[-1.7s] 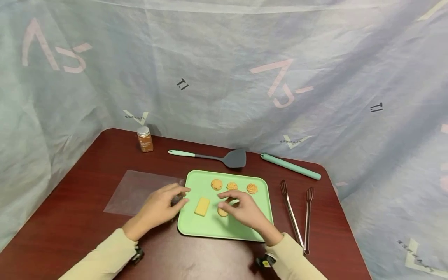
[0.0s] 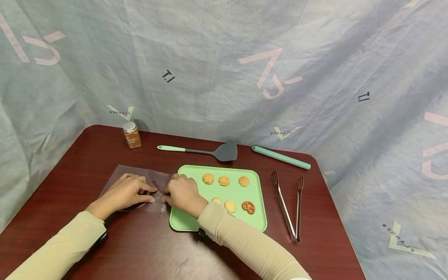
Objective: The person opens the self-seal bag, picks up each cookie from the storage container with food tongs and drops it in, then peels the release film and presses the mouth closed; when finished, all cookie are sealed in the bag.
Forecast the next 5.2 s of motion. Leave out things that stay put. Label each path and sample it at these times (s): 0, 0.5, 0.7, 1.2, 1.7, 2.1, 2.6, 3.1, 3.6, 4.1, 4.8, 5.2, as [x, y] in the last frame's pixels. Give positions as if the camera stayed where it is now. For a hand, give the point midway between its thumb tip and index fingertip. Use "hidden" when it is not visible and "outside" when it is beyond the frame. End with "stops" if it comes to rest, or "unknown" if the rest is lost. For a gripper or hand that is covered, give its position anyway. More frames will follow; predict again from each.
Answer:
metal food tongs: [290, 206] [290, 206] [290, 206] [290, 206] [290, 206] [290, 206] [290, 206] [285, 202] [288, 200] [274, 191] [235, 187] [233, 189]
left hand: [157, 197] [157, 197] [155, 198] [154, 192] stops
right hand: [166, 199] [166, 198] [165, 198] [165, 198] [166, 196] [222, 177] [295, 204] [292, 203] [294, 201] [280, 193] [240, 187] [237, 188]

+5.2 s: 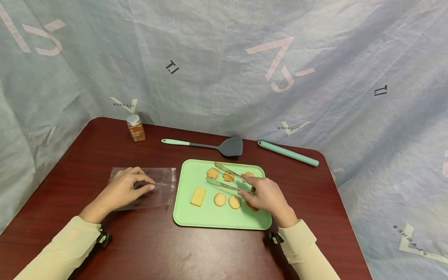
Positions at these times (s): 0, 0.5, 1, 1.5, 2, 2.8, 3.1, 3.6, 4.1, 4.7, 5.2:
metal food tongs: [238, 185] [238, 184] [237, 184] [225, 184] [198, 192] [174, 190] [172, 190] [172, 190] [222, 191] [256, 187] [255, 186]
swirled butter cookie: [213, 173] [213, 173] [212, 174] [200, 176] [171, 189] hidden hidden [143, 197] [147, 195] stops
right hand: [241, 184] [240, 184] [240, 185] [231, 186] [205, 193] [183, 192] [180, 193] [180, 192] [226, 193] [262, 190] [261, 189]

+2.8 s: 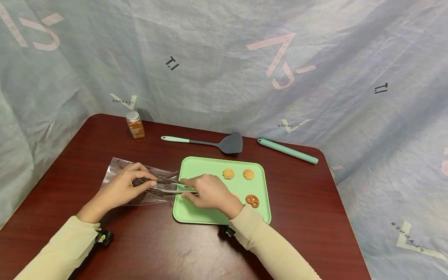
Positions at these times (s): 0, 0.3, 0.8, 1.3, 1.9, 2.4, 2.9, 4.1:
metal food tongs: [174, 187] [172, 188] [172, 187] [222, 188] [256, 185] stops
right hand: [183, 189] [180, 190] [180, 190] [226, 190] [262, 188] stops

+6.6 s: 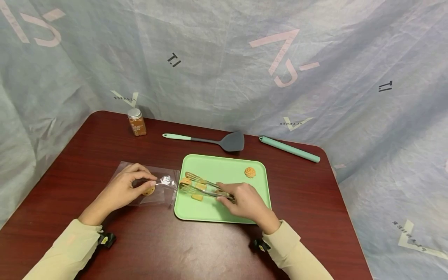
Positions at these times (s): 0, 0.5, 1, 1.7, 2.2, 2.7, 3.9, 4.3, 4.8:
metal food tongs: [213, 190] [194, 191] [193, 190] [223, 184] [269, 182] [273, 185] [271, 185] [271, 184] [267, 184]
swirled butter cookie: [186, 184] [165, 197] stops
right hand: [218, 192] [201, 194] [197, 192] [229, 187] [275, 186] [280, 188] [277, 189] [277, 188] [274, 188]

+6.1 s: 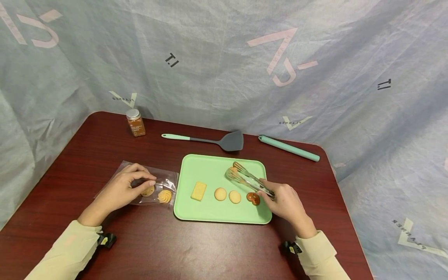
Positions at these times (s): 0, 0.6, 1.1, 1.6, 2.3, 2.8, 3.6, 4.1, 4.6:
metal food tongs: [255, 183] [227, 188] [197, 192] [186, 191] [177, 187] [173, 186] [221, 192] [254, 200] [261, 204]
swirled butter cookie: [232, 173] [200, 182] [172, 190] [161, 189] [155, 184] stops
right hand: [260, 187] [233, 191] [205, 194] [194, 192] [185, 188] [180, 187] [228, 195] [260, 203] [267, 208]

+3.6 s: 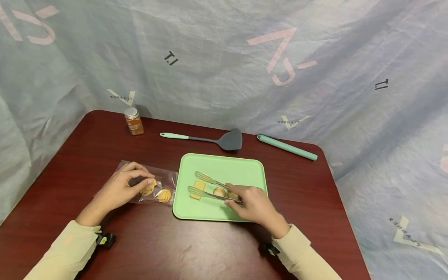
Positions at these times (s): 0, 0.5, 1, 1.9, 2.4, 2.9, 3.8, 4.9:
metal food tongs: [221, 191] [253, 199] [260, 203] [260, 197] [260, 197] [259, 196] [224, 191] [178, 189]
plain round cookie: [233, 195] [233, 195] [234, 195] [236, 188] [236, 188] [235, 188] [198, 185] [153, 189]
right hand: [227, 194] [259, 202] [266, 207] [267, 201] [266, 200] [266, 201] [232, 194] [186, 190]

